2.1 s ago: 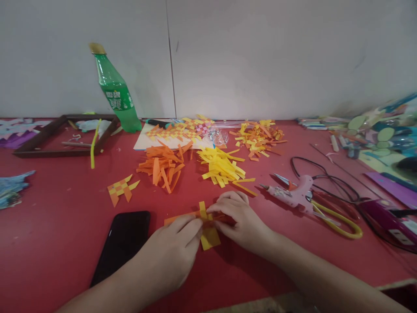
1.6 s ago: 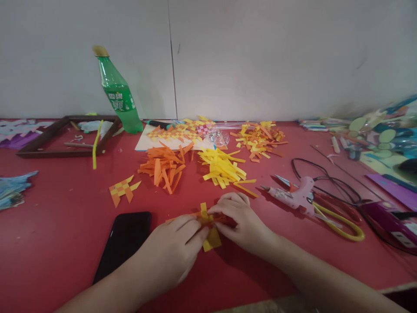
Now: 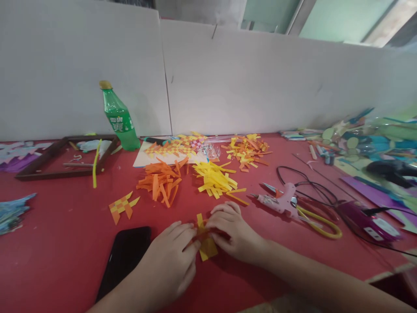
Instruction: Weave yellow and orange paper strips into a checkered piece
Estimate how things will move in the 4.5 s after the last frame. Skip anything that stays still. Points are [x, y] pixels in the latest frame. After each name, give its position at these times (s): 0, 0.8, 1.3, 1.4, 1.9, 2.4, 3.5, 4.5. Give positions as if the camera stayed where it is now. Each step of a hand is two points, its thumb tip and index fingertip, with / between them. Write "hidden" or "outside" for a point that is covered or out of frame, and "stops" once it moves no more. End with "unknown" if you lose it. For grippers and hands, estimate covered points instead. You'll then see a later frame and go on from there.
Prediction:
pink hot glue gun: [281, 203] [282, 207] [258, 205] [250, 207] [242, 211] hidden [235, 221] [233, 223]
right hand: [212, 233]/[206, 232] [297, 194]/[276, 194] [242, 221]/[240, 224] [233, 225]/[228, 222] [229, 237]/[221, 232] unknown

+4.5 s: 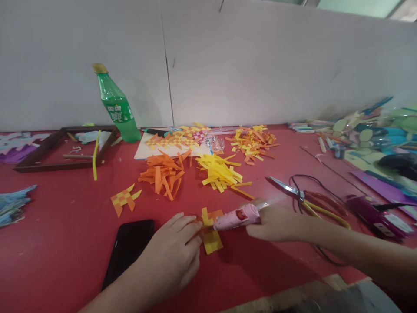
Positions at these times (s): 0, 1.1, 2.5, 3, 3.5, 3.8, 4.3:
pink hot glue gun: [238, 217] hidden [229, 219] [260, 208] [288, 198] stops

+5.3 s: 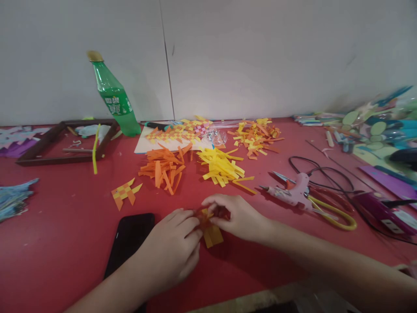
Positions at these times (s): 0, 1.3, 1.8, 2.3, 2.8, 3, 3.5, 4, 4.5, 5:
yellow and orange woven paper piece: [209, 226] [208, 224] [208, 223] [211, 224] [209, 225] [209, 221] [202, 199] [208, 203] [208, 208] [208, 213]
left hand: [197, 240]/[204, 235] [197, 242]/[206, 232] [196, 240]/[204, 232] [198, 233]/[203, 238] [196, 221]/[205, 203] [204, 218]/[202, 205] [204, 197]/[197, 197] [209, 203]/[200, 195] [213, 209]/[209, 199] [214, 211]/[210, 203]
right hand: [213, 217]/[202, 207] [229, 251]/[208, 236] [222, 239]/[213, 244] [238, 232]/[221, 225] [238, 220]/[220, 216] [227, 197]/[221, 199] [219, 211]/[215, 193] [221, 203]/[213, 201] [210, 211]/[210, 208] [211, 209]/[211, 210]

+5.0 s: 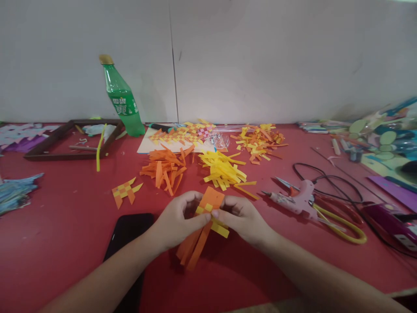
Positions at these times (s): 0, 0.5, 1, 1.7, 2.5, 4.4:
yellow and orange woven paper piece: [207, 217] [209, 225] [209, 216] [210, 215] [206, 221] [199, 205]
pink hot glue gun: [298, 200] [298, 200] [298, 200] [298, 200] [298, 200] [305, 188]
left hand: [213, 215]/[210, 206] [214, 224]/[214, 212] [214, 210]/[209, 207] [217, 213]/[218, 205] [219, 218]/[213, 216] [206, 203]/[202, 204]
right hand: [211, 212]/[211, 214] [213, 208]/[215, 207] [216, 213]/[218, 200] [217, 206]/[217, 191] [216, 214]/[214, 212] [305, 187]/[296, 174]

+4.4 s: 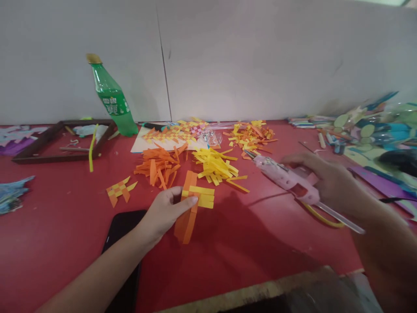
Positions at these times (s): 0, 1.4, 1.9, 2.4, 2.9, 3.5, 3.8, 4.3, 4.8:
yellow and orange woven paper piece: [193, 200] [195, 200] [194, 200] [195, 200] [195, 200] [196, 200] [206, 216] [210, 223] [210, 225]
pink hot glue gun: [287, 178] [237, 203] [237, 203] [237, 203] [236, 201] [229, 195] stops
left hand: [198, 197]/[196, 198] [201, 199]/[196, 201] [200, 199]/[195, 202] [200, 200]/[194, 204] [199, 200]/[193, 205] [199, 196]/[200, 195] [213, 215]/[211, 215] [217, 222]/[215, 226] [219, 222]/[219, 224]
right hand: [289, 178]/[281, 166] [240, 207]/[237, 200] [240, 208]/[238, 201] [240, 207]/[240, 202] [241, 203]/[242, 201] [243, 197]/[231, 188] [216, 217]/[219, 205] [217, 213]/[222, 222] [220, 217]/[226, 225]

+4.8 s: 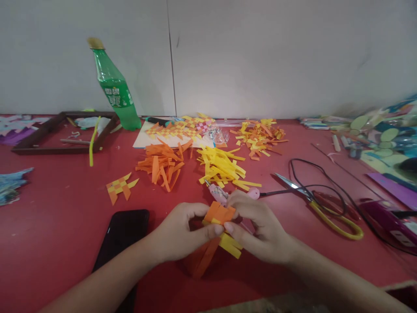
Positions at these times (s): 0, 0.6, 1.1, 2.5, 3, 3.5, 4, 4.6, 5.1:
yellow and orange woven paper piece: [216, 232] [212, 219] [222, 219] [224, 221] [225, 222] [222, 213] [201, 194] [189, 192] [187, 194]
pink hot glue gun: [232, 200] [232, 200] [232, 200] [232, 200] [232, 200] [232, 200] [232, 200] [244, 197] [273, 194]
left hand: [226, 229]/[225, 231] [219, 209]/[210, 217] [223, 224]/[218, 210] [222, 216]/[223, 208] [222, 225]/[221, 200] [225, 220]/[217, 195] [205, 196]/[196, 185] [189, 192]/[176, 174] [195, 196]/[197, 184]
right hand: [227, 224]/[234, 233] [218, 243]/[213, 222] [236, 203]/[240, 202] [224, 216]/[222, 208] [230, 217]/[221, 219] [236, 223]/[218, 216] [257, 204]/[234, 194] [251, 201]/[241, 191] [261, 192]/[260, 188]

